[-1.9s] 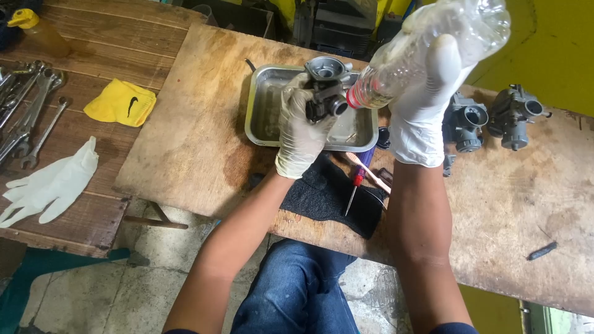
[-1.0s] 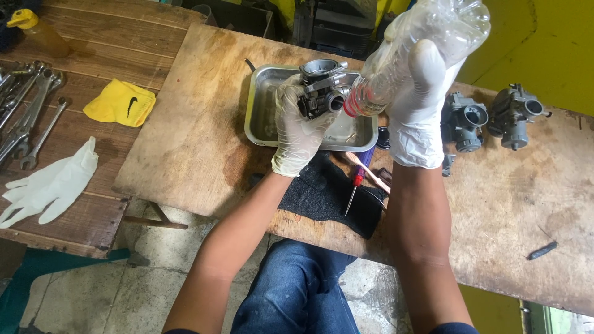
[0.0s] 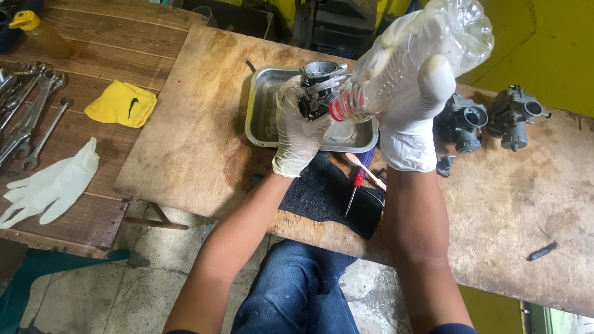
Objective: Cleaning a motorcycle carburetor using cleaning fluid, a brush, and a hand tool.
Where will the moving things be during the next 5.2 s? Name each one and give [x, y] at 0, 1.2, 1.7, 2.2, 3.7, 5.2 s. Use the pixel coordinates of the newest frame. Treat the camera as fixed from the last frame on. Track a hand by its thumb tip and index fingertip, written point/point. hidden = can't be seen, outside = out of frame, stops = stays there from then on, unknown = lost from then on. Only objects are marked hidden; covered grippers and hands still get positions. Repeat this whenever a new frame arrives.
metal carburetor body: [321, 89] [299, 84] [297, 81] [296, 84] [299, 87] [298, 91]
clear plastic bottle with red cap: [410, 60] [444, 83] [507, 180] [492, 181] stops
screwdriver with purple and red handle: [358, 180] [358, 180] [358, 180] [358, 180] [380, 178] [360, 184]
pale pink toothbrush: [371, 176] [371, 176] [371, 176] [371, 176] [372, 186] [336, 204]
left hand: [301, 90]/[314, 83] [280, 81]/[282, 78] [269, 80]/[280, 74] [311, 92]/[284, 78] [323, 98]/[294, 79] [321, 99]/[300, 80]
right hand: [427, 62]/[418, 16] [440, 53]/[461, 36] [478, 190]/[459, 135] [483, 196]/[484, 164] [389, 185]/[387, 183] [381, 176]/[356, 165]

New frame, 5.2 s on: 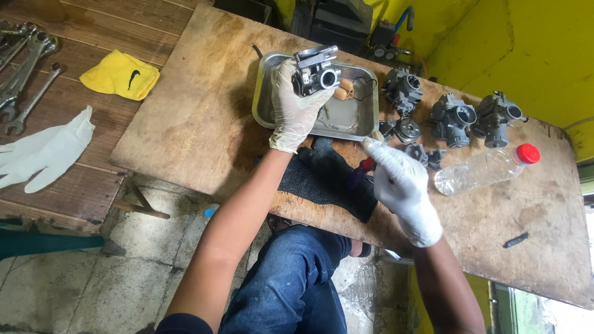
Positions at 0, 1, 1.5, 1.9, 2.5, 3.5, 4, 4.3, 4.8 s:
metal carburetor body: [316, 71] [320, 76] [308, 75] [291, 69] [298, 77] [296, 79] stops
screwdriver with purple and red handle: [368, 164] [416, 86] [389, 64] [385, 67] [351, 43] [328, 34] stops
left hand: [336, 82]/[319, 62] [342, 93]/[320, 67] [326, 85]/[313, 69] [308, 78]/[279, 64] [318, 83]/[295, 60] [317, 91]/[301, 65] [322, 94]/[303, 65] stops
right hand: [388, 158]/[369, 144] [386, 87]/[384, 87] [366, 66]/[371, 71] [362, 69]/[365, 73] [329, 46]/[334, 52] [312, 34]/[311, 36] stops

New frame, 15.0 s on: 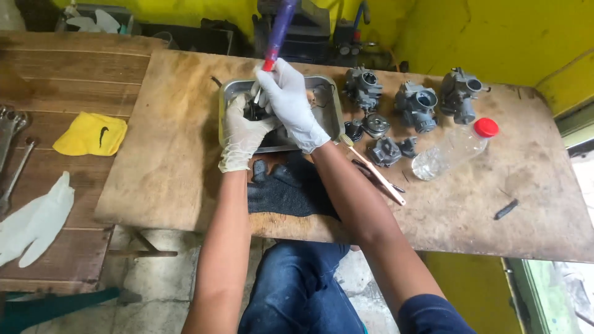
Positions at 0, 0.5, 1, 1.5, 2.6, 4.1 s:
screwdriver with purple and red handle: [268, 65] [268, 67] [270, 66] [271, 65] [272, 66] [284, 62]
right hand: [254, 69]/[256, 71] [255, 71]/[257, 77] [258, 71]/[259, 74] [259, 68]/[260, 75] [260, 71]/[263, 77] [271, 64]/[270, 70]

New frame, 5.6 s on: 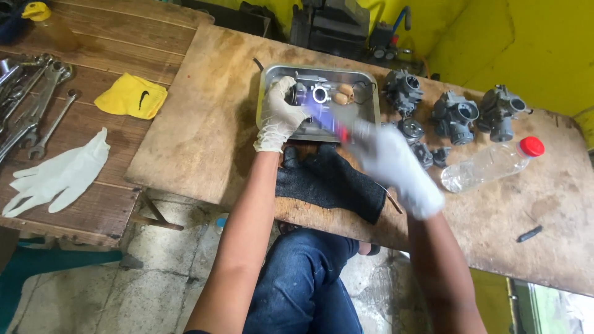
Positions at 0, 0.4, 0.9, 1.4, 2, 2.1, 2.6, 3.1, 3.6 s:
screwdriver with purple and red handle: [342, 134] [336, 188] stops
pale pink toothbrush: [406, 173] [406, 173] [396, 166] [351, 124] [329, 107] [318, 117] [367, 119] [367, 161] [363, 168]
left hand: [314, 93]/[299, 84] [323, 109]/[301, 85] [320, 111]/[300, 88] [320, 112]/[303, 88] [321, 108]/[305, 91] [310, 89]/[304, 86] [318, 110]/[300, 89] [321, 112]/[303, 90] [321, 114]/[303, 92]
right hand: [338, 149]/[341, 144] [360, 175]/[366, 180] [393, 173]/[399, 166] [359, 132]/[347, 113] [327, 124]/[313, 105] [320, 127]/[303, 111] [371, 130]/[359, 114] [369, 166]/[366, 160] [347, 199]/[350, 192]

